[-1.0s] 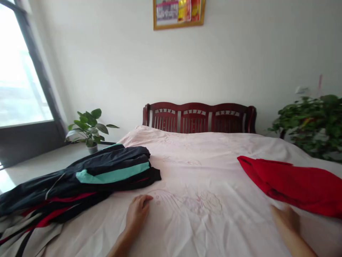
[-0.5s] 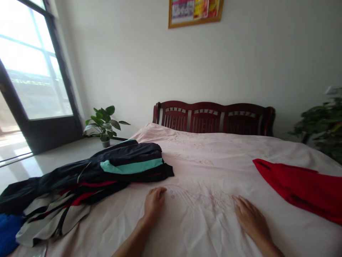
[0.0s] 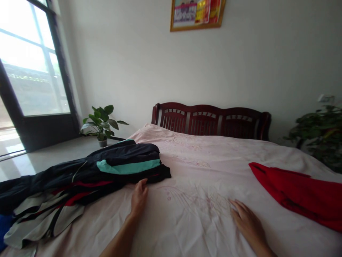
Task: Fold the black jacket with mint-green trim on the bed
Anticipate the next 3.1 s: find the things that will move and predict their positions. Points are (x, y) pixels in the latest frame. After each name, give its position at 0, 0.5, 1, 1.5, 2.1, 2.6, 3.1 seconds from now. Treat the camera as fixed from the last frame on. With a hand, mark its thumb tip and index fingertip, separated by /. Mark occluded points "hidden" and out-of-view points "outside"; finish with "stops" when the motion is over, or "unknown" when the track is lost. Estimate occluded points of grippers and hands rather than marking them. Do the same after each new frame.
left hand: (146, 187)/(148, 179) (147, 191)/(151, 185) (148, 192)/(152, 186) (148, 192)/(152, 186) (148, 192)/(153, 187) (146, 190)/(152, 184) (138, 183)/(142, 175)

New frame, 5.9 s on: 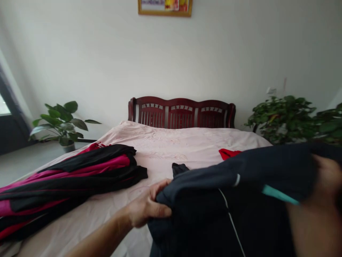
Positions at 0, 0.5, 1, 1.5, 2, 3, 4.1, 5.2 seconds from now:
black jacket with mint-green trim: (230, 207) (165, 166) (165, 168) (176, 188) (174, 185) (153, 183) (179, 199) (175, 192)
left hand: (174, 214)/(181, 190) (123, 169)/(123, 159) (130, 184)/(138, 171) (122, 179)/(132, 174) (123, 163)/(126, 158) (91, 212)/(111, 202) (136, 175)/(135, 177) (174, 163)/(173, 164)

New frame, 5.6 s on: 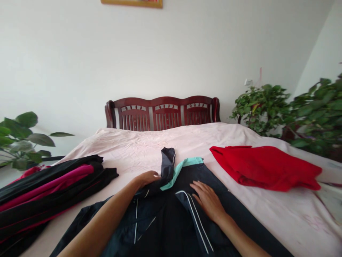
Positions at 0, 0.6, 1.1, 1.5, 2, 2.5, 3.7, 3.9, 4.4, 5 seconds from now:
black jacket with mint-green trim: (166, 214) (163, 209) (161, 218) (161, 218) (163, 227) (157, 209) (153, 232) (153, 232) (153, 232) (157, 226)
left hand: (161, 177)/(160, 181) (133, 156)/(131, 151) (130, 198)/(133, 186) outside/(102, 246) outside (108, 234)/(112, 229) outside outside/(104, 246) (113, 245)/(111, 236) (148, 231)/(152, 221)
right hand: (195, 194)/(190, 185) (195, 194)/(190, 185) (197, 191)/(195, 182) (231, 220)/(228, 205) (229, 233)/(225, 211) (211, 181)/(203, 174) (216, 202)/(210, 192) (200, 229)/(193, 206) (198, 234)/(191, 211) outside/(154, 238)

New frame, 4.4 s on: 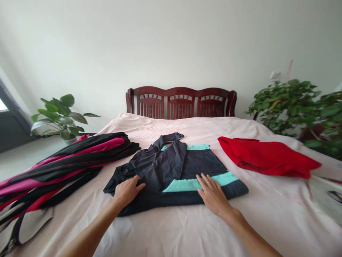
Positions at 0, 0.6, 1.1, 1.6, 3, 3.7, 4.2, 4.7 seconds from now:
black jacket with mint-green trim: (172, 176) (173, 174) (174, 176) (172, 175) (174, 175) (174, 177) (166, 184) (166, 184)
left hand: (144, 184)/(141, 181) (167, 176)/(169, 173) (163, 212)/(174, 206) (154, 205)/(164, 199) (122, 193)/(124, 193) (116, 198)/(118, 198) (118, 213)/(125, 200) (125, 215)/(136, 199)
right hand: (199, 189)/(195, 176) (173, 199)/(170, 185) (193, 171)/(186, 170) (178, 160)/(178, 151) unknown

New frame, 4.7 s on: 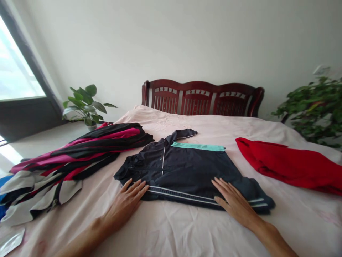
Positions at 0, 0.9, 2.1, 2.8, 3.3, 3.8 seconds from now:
black jacket with mint-green trim: (187, 175) (187, 175) (188, 167) (192, 165) (185, 171) (193, 164)
left hand: (139, 199)/(150, 186) (157, 190)/(165, 181) (175, 151)/(181, 149) (171, 162)/(179, 163) (168, 145)/(166, 144) (166, 178)/(179, 171)
right hand: (217, 198)/(212, 182) (212, 192)/(207, 177) (218, 157)/(210, 152) (221, 168)/(212, 160) (201, 175)/(197, 164) (203, 158)/(198, 159)

